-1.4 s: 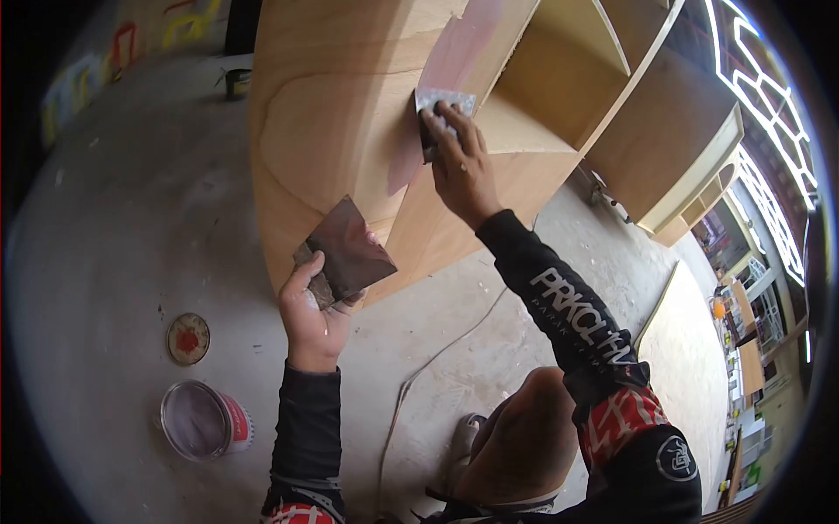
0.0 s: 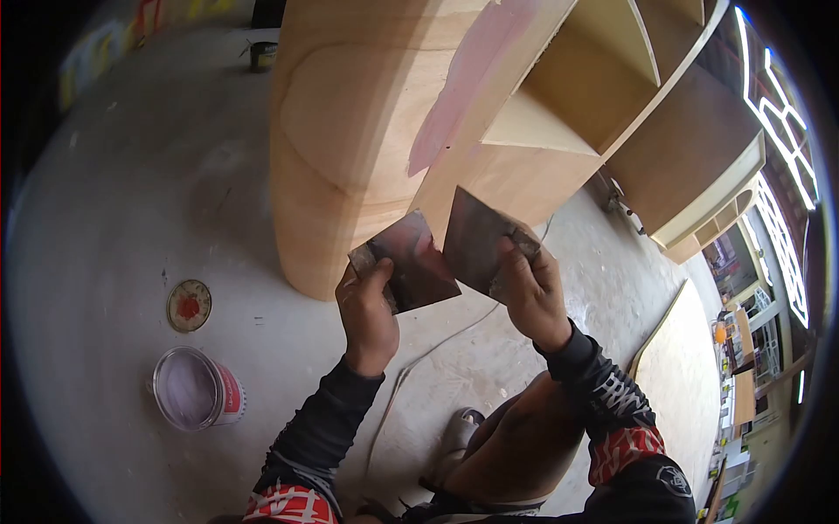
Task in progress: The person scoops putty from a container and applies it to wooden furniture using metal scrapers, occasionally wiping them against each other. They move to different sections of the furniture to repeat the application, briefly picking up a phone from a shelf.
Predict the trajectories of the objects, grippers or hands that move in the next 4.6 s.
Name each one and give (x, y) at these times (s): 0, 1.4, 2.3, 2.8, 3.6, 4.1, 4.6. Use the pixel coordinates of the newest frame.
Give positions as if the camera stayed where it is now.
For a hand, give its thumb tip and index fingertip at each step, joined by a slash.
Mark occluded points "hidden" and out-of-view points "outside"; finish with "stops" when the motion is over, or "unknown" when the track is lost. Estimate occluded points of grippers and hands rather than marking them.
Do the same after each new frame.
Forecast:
metal scraper with reddish putty stain: (406, 263) (432, 264) (410, 292) (390, 256) (402, 270) stops
plain grey metal scraper: (488, 244) hidden (479, 230) (442, 261) (585, 93) outside outside
left hand: (381, 263)/(386, 241) (404, 284)/(397, 253) (390, 261)/(398, 283) (356, 247)/(379, 231) (387, 247)/(390, 273) (389, 247)/(401, 253) (390, 248)/(401, 233)
right hand: (506, 241)/(487, 229) (468, 252)/(451, 245) (498, 237)/(513, 220) (462, 293)/(437, 268) (598, 124)/(596, 105) (555, 12)/outside outside

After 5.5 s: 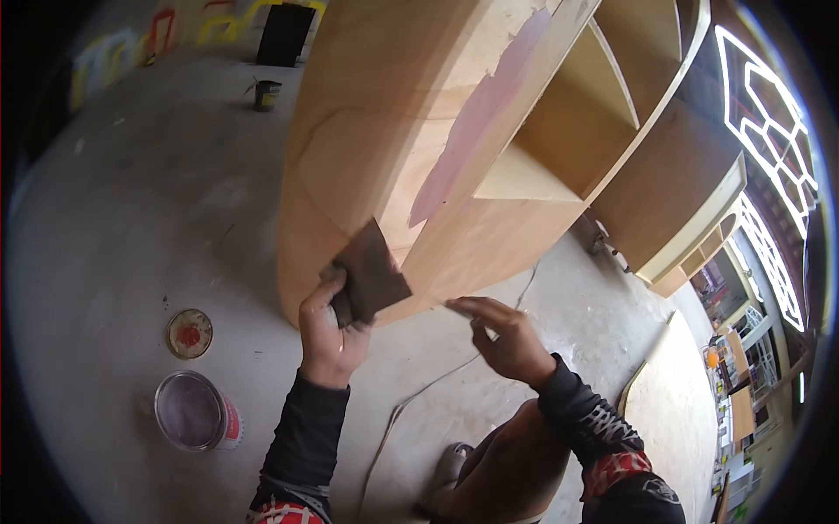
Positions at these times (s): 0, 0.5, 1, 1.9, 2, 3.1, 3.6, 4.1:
metal scraper with reddish putty stain: (368, 272) (429, 313) (417, 301) (394, 277) (398, 279) (406, 296) (399, 294) (403, 277)
plain grey metal scraper: (459, 308) (504, 223) (570, 19) (474, 226) (439, 294) (572, 1) (582, 30) (493, 164)
left hand: (336, 267)/(349, 254) (406, 293)/(407, 309) (401, 283)/(404, 305) (362, 273)/(373, 266) (367, 273)/(376, 266) (385, 273)/(382, 300) (371, 269)/(375, 299) (371, 272)/(383, 262)
right hand: (472, 329)/(456, 304) (524, 252)/(524, 245) (576, 38)/(567, 11) (485, 256)/(469, 218) (469, 314)/(443, 289) (595, 26)/outside (599, 62)/(586, 31) (511, 194)/(496, 157)

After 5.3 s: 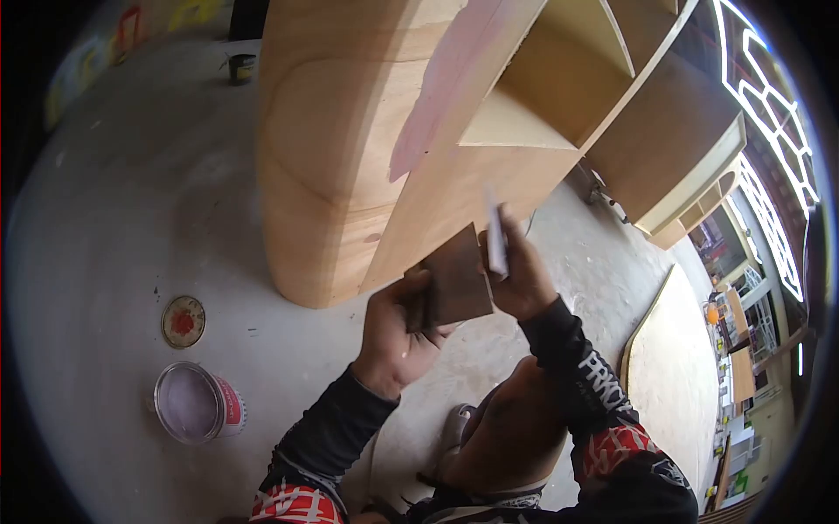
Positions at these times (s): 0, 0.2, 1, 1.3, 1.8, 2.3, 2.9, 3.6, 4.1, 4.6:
metal scraper with reddish putty stain: (452, 278) (389, 241) (410, 290) (411, 273) (413, 275) (401, 247) (365, 236) (444, 281) (321, 239) (374, 247)
plain grey metal scraper: (496, 236) (455, 299) (557, 133) outside outside outside (475, 248) (507, 230) (443, 257) (437, 264)
left hand: (413, 270)/(421, 265) (353, 240)/(364, 225) (400, 269)/(408, 248) (397, 254)/(407, 241) (400, 254)/(409, 235) (366, 232)/(382, 216) (324, 238)/(334, 215) (413, 277)/(419, 266) (336, 276)/(304, 244) (364, 266)/(362, 236)
right hand: (497, 217)/(472, 222) (458, 274)/(444, 275) (572, 140)/(564, 132) outside outside (573, 2)/outside (498, 249)/(483, 249) (522, 214)/(499, 240) (471, 249)/(457, 250) (453, 258)/(457, 257)

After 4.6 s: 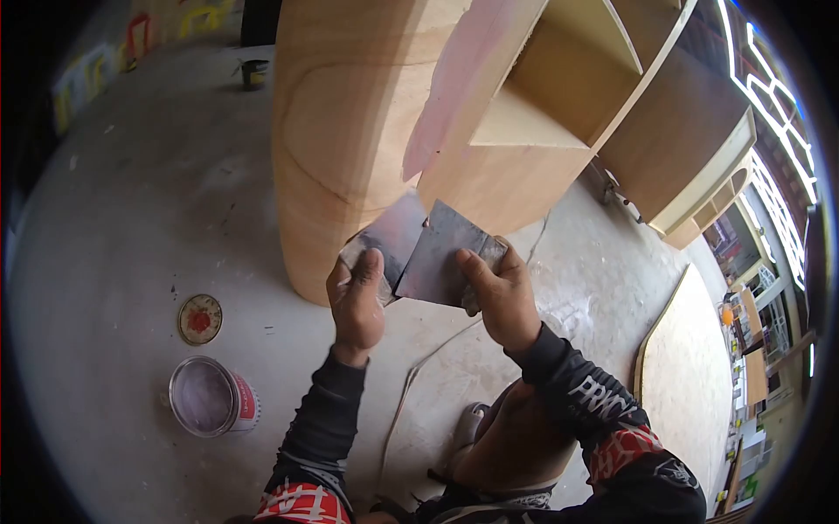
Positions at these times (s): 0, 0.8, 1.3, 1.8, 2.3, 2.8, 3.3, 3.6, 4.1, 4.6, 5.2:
metal scraper with reddish putty stain: (387, 242) (352, 218) (358, 246) (367, 252) (368, 254) (359, 249) (358, 241) (364, 247) (311, 266) (280, 247) (251, 227)
plain grey metal scraper: (448, 258) (435, 258) (463, 208) (456, 180) (431, 176) (435, 204) (425, 300) (410, 269) (401, 215) (383, 264) (330, 255)
left hand: (377, 260)/(375, 232) (329, 230)/(332, 211) (327, 223)/(343, 220) (328, 232)/(350, 227) (327, 234)/(348, 228) (318, 232)/(337, 224) (327, 233)/(340, 223) (357, 250)/(363, 241) (300, 252)/(306, 250) (252, 236)/(264, 226) (210, 233)/(216, 214)
right hand: (463, 252)/(468, 252) (447, 255)/(438, 258) (468, 212)/(463, 204) (462, 195)/(459, 177) (427, 201)/(431, 175) (439, 230)/(437, 202) (440, 309)/(422, 299) (429, 271)/(425, 266) (394, 236)/(401, 209) (381, 277)/(376, 249) (347, 270)/(347, 265)

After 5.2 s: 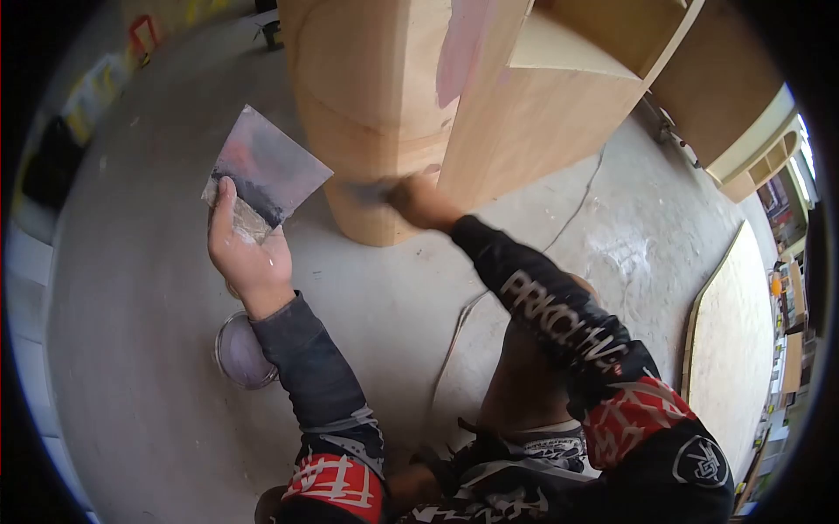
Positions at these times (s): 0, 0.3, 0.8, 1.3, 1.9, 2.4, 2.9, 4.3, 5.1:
metal scraper with reddish putty stain: (266, 172) (262, 175) (275, 171) (278, 174) (293, 175) (355, 165) (383, 169) (403, 215) (439, 160)
plain grey metal scraper: (368, 193) (525, 167) (344, 273) (598, 160) (428, 183) (481, 202) (492, 162) (504, 169) (501, 209)
left hand: (222, 185)/(229, 165) (222, 185)/(227, 169) (234, 185)/(238, 166) (240, 181)/(244, 164) (261, 180)/(264, 165) (313, 159)/(325, 133) (345, 189)/(370, 179) (375, 187)/(389, 172) (441, 177)/(435, 145)
right hand: (387, 206)/(388, 201) (522, 171)/(524, 172) (375, 267)/(358, 267) (583, 157)/(585, 153) (456, 187)/(445, 189) (507, 215)/(488, 196) (496, 194)/(489, 159) (506, 192)/(499, 175) (511, 177)/(504, 195)

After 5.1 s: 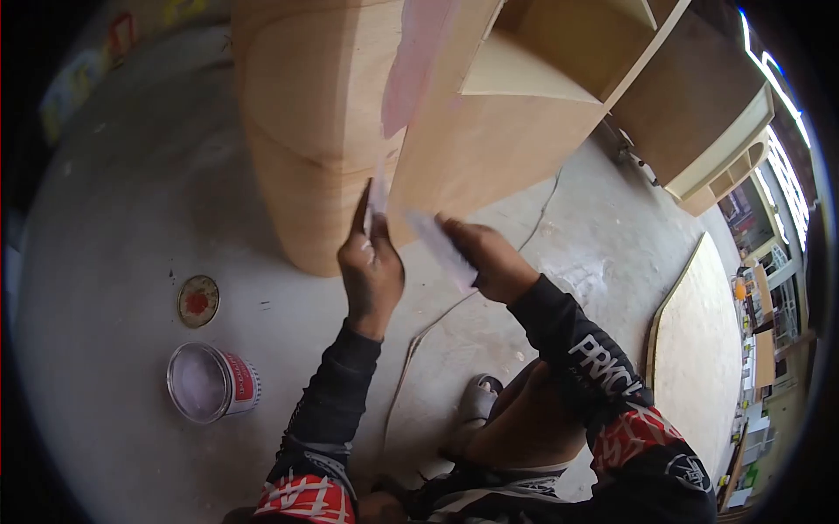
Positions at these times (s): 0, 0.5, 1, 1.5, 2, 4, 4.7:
metal scraper with reddish putty stain: (378, 200) (386, 205) (426, 233) hidden hidden hidden hidden
plain grey metal scraper: (443, 248) (427, 257) (482, 207) hidden hidden hidden hidden
left hand: (379, 218)/(374, 184) (390, 235)/(383, 198) (436, 242)/(422, 216) unknown
right hand: (454, 215)/(447, 232) (437, 225)/(439, 232) (497, 199)/(498, 216) unknown

